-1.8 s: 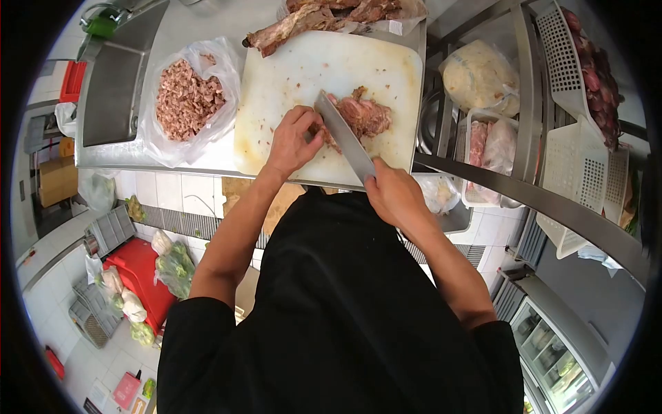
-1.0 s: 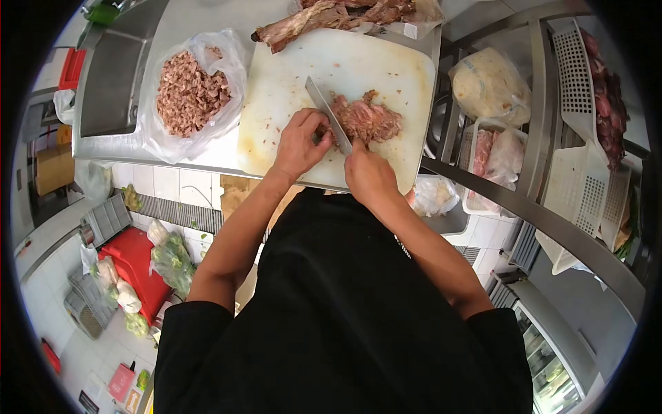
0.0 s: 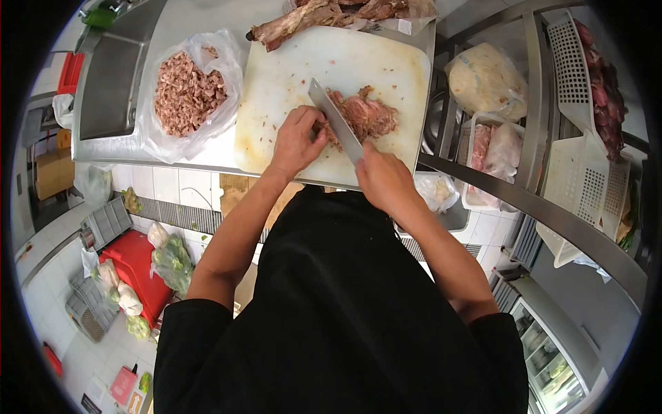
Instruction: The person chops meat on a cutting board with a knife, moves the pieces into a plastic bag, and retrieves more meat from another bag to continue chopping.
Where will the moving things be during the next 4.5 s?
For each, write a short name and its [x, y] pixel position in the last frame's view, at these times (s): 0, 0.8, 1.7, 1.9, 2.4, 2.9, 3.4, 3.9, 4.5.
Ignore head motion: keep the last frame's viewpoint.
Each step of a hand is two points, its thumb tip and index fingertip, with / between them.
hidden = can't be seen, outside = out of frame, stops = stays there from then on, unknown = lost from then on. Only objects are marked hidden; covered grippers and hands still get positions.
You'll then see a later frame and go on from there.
steel cleaver: [337, 123] [311, 83] [328, 122] [317, 109] [423, 112] [441, 150] [439, 152] [433, 156] [423, 159]
pile of sliced cooked meat: [363, 117] [367, 111] [361, 116] [360, 115] [355, 118] [357, 114] [347, 117] [340, 118] [341, 123]
left hand: [321, 130]/[320, 117] [320, 127]/[319, 115] [319, 128]/[317, 118] [316, 129]/[315, 119] [326, 124]/[325, 107] [388, 129]/[394, 100] [388, 139]/[394, 117] [403, 125]/[395, 115] [315, 43]/[301, 29]
right hand: [361, 160]/[365, 155] [329, 117]/[334, 114] [355, 157]/[357, 154] [341, 149]/[345, 145] [419, 148]/[418, 146] [437, 181]/[432, 180] [440, 184]/[437, 184] [436, 188]/[435, 190] [426, 194]/[428, 190]

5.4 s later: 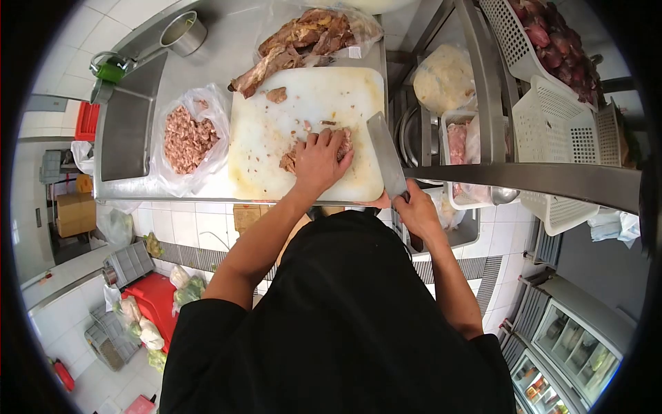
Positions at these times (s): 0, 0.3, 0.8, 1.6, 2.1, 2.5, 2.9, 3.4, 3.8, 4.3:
steel cleaver: [387, 157] [387, 158] [382, 156] [368, 146] [363, 151] [334, 113] [355, 145] [357, 145] [320, 111] [327, 123]
left hand: [349, 152]/[340, 131] [310, 113]/[294, 95] [340, 150]/[331, 123] [335, 148]/[335, 133] [344, 143]/[343, 137] [343, 143]/[340, 138] [341, 142]/[338, 135] [335, 145]/[333, 135] stops
right hand: [397, 196]/[401, 188] [397, 195]/[402, 187] [393, 194]/[401, 185] [392, 182]/[400, 177] [388, 185]/[396, 182] [358, 144]/[366, 144] [378, 177]/[385, 174] [383, 175]/[391, 173] [349, 141]/[356, 139] [355, 153]/[363, 152]

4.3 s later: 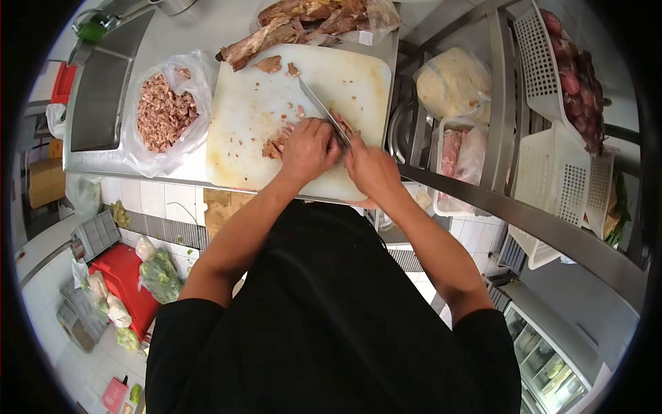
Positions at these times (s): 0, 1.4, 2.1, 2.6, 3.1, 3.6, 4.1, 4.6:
steel cleaver: [325, 113] [325, 103] [320, 111] [351, 112] [369, 123] [351, 148] stops
pile of sliced cooked meat: [303, 142] [303, 140] [305, 141] [308, 146] [315, 149] [313, 138] stops
left hand: [331, 138]/[329, 129] [323, 138]/[322, 126] [323, 139]/[324, 129] [293, 86]/[297, 77] [331, 131]/[341, 119] [328, 140]/[332, 129] [328, 137]/[331, 124] [331, 141]/[332, 130]
right hand: [351, 151]/[359, 150] [349, 140]/[357, 135] [346, 143]/[353, 140] [366, 154]/[373, 153] [381, 164]/[388, 167] [376, 182]/[384, 181] [382, 182]/[388, 178] [382, 183]/[389, 181]

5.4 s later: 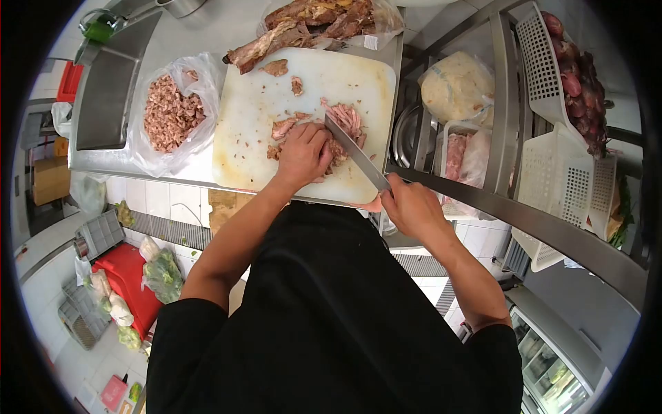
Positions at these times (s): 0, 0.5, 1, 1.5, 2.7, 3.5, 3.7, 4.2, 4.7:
steel cleaver: [357, 153] [321, 114] [312, 111] [347, 148] [329, 114] [299, 110] [331, 143] [316, 123] [294, 114]
left hand: [326, 143]/[329, 134] [329, 140]/[328, 132] [328, 140]/[325, 135] [321, 141]/[321, 134] [295, 136]/[294, 123] [314, 141]/[312, 134] [312, 140]/[310, 133] [309, 145]/[307, 134] [312, 146]/[310, 137]
right hand: [388, 190]/[394, 187] [348, 145]/[356, 141] [339, 145]/[346, 141] [377, 182]/[385, 182] [354, 152]/[362, 148] [331, 141]/[337, 136] [360, 174]/[365, 167] [347, 155]/[355, 153] [326, 144]/[334, 142]

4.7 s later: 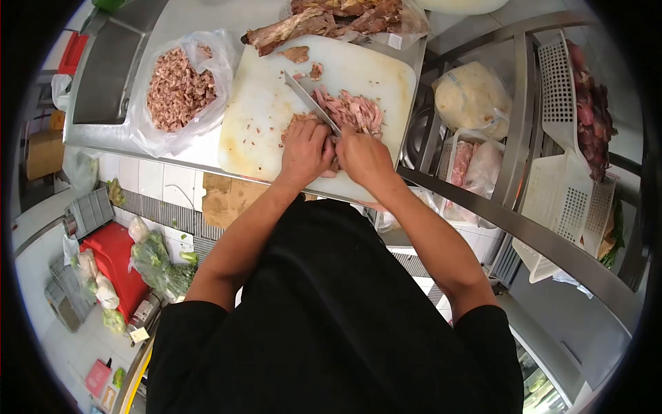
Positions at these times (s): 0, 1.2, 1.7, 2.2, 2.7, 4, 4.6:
steel cleaver: [312, 105] [313, 115] [324, 129] [329, 138] [327, 142] [294, 110] [294, 117]
left hand: [328, 140]/[327, 130] [321, 142]/[320, 131] [322, 142]/[320, 130] [318, 145]/[319, 131] [316, 147]/[316, 135] [309, 150]/[308, 141] [306, 152]/[306, 141]
right hand: [343, 139]/[351, 137] [342, 149]/[350, 148] [351, 164]/[359, 163] [355, 172]/[362, 170] [356, 179]/[362, 178] [323, 143]/[330, 138] [325, 152]/[331, 147]

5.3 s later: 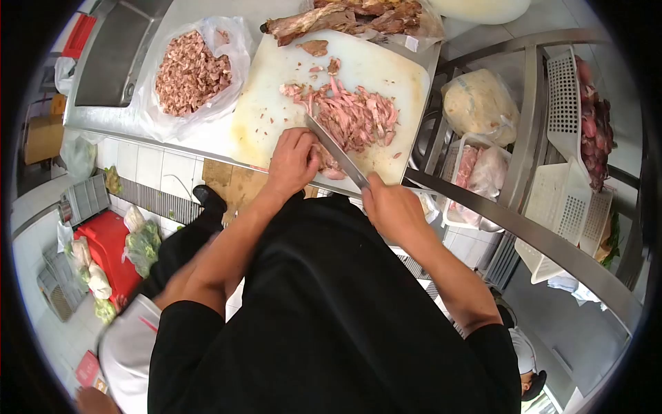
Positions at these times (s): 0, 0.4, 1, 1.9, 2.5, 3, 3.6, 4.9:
steel cleaver: [337, 152] [318, 123] [327, 116] [330, 125] [309, 119] [302, 112] [298, 113] [305, 109]
left hand: [311, 146]/[313, 136] [314, 150]/[314, 136] [301, 159]/[303, 143] [315, 160]/[316, 144] [317, 155]/[316, 145] [311, 152]/[312, 141] [303, 150]/[304, 140] [303, 154]/[302, 142]
right hand: [364, 188]/[373, 184] [347, 160]/[355, 155] [353, 152]/[361, 147] [355, 163]/[363, 160] [336, 152]/[345, 148] [328, 147]/[338, 144] stops

